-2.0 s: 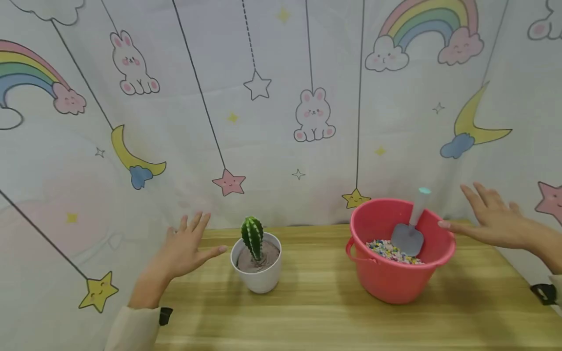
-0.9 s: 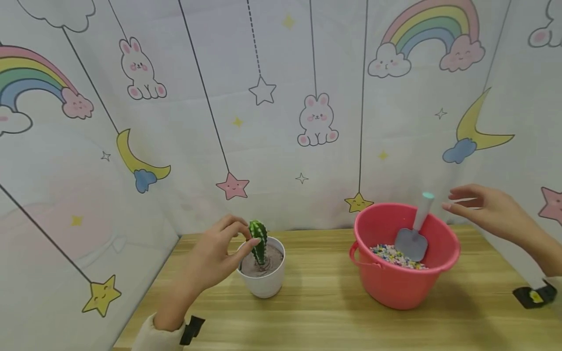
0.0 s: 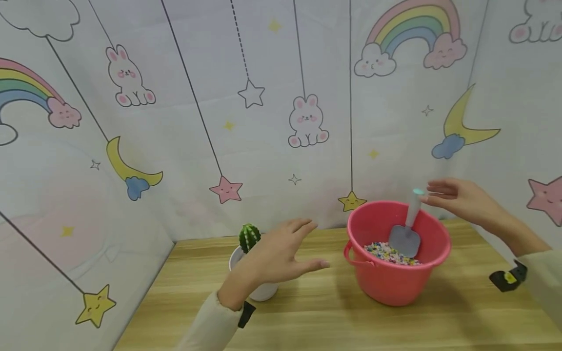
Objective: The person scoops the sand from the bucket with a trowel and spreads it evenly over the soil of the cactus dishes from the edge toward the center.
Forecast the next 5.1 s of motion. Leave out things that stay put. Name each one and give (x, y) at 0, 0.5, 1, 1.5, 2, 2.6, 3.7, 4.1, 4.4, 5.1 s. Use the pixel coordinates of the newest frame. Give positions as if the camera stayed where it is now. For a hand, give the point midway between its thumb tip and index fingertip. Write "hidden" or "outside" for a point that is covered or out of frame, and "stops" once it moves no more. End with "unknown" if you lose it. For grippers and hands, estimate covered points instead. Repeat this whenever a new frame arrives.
light blue trowel: (407, 229) (407, 229) (407, 229) (408, 230) (409, 229) (407, 229) (397, 215) (391, 211) (385, 210) (378, 219)
left hand: (317, 241) (336, 235) (351, 232) (359, 230) (362, 229) stops
right hand: (416, 191) (413, 191) (407, 192) (405, 193) (400, 194) (398, 198) (391, 187) (380, 183) (373, 182) (364, 198)

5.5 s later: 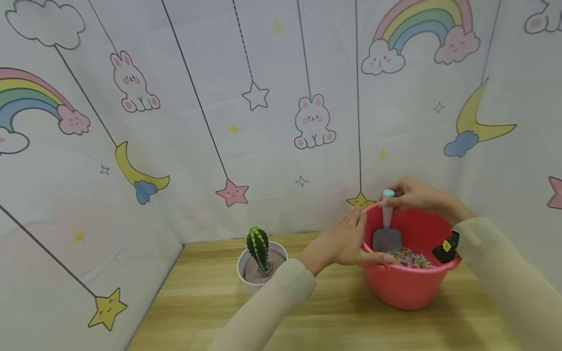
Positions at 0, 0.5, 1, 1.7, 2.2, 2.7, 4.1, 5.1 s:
light blue trowel: (387, 228) (388, 229) (390, 238) (391, 238) (394, 244) (394, 243) (410, 228) (419, 214)
right hand: (373, 206) (373, 206) (376, 210) (378, 212) (377, 217) (380, 217) (408, 196) (434, 184)

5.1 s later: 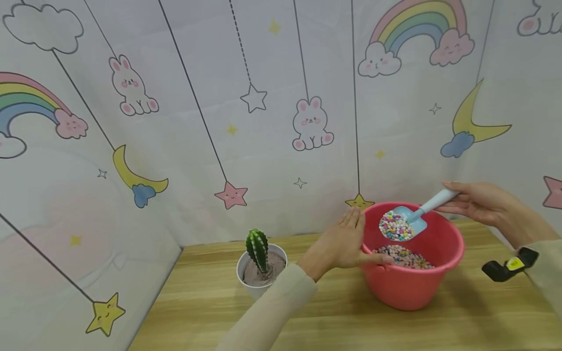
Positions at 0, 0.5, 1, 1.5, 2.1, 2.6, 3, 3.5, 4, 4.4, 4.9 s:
light blue trowel: (417, 214) (419, 213) (419, 213) (418, 214) (416, 216) (418, 215) (413, 212) (406, 209) (399, 205) (385, 204) (365, 204)
right hand: (432, 184) (436, 186) (436, 187) (436, 187) (433, 189) (436, 188) (432, 185) (425, 183) (414, 180) (398, 181) (378, 178)

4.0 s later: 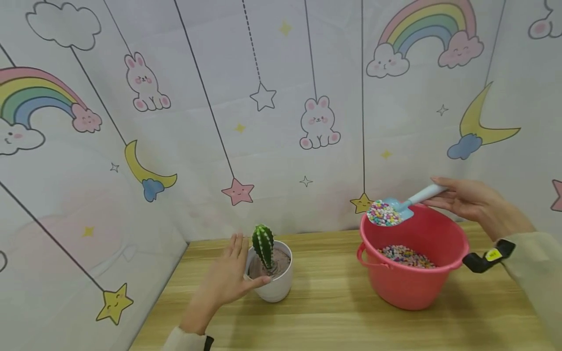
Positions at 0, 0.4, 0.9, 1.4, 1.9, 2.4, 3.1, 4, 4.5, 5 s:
light blue trowel: (405, 205) (391, 203) (371, 202) (355, 203) (336, 204) (317, 210) (305, 219) (301, 231) stops
right hand: (421, 180) (405, 180) (385, 177) (369, 177) (350, 179) (332, 185) (320, 193) (313, 202) stops

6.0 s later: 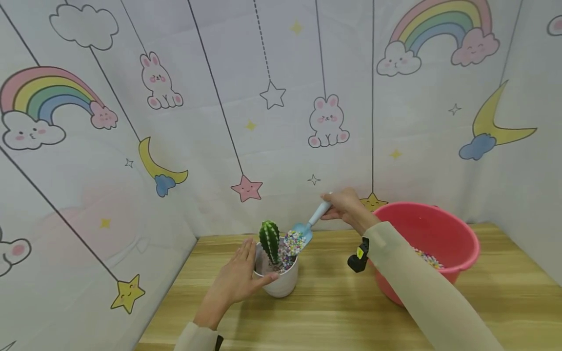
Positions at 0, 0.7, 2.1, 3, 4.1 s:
right hand: (318, 198) (321, 195) (318, 197) (318, 194) (301, 194)

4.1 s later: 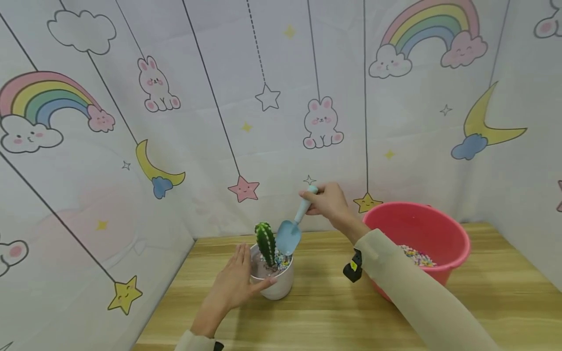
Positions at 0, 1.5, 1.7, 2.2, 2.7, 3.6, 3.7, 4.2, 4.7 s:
light blue trowel: (295, 224) (326, 198) (338, 198) (377, 190) (410, 191) (413, 197) (412, 197) (404, 212) (401, 221)
left hand: (257, 259) (255, 234) (264, 237) (309, 232) (333, 225) (367, 230) (370, 230) (375, 232) (376, 232)
right hand: (296, 195) (336, 167) (353, 165) (397, 157) (426, 156) (414, 159) (411, 160) (392, 182) (383, 201)

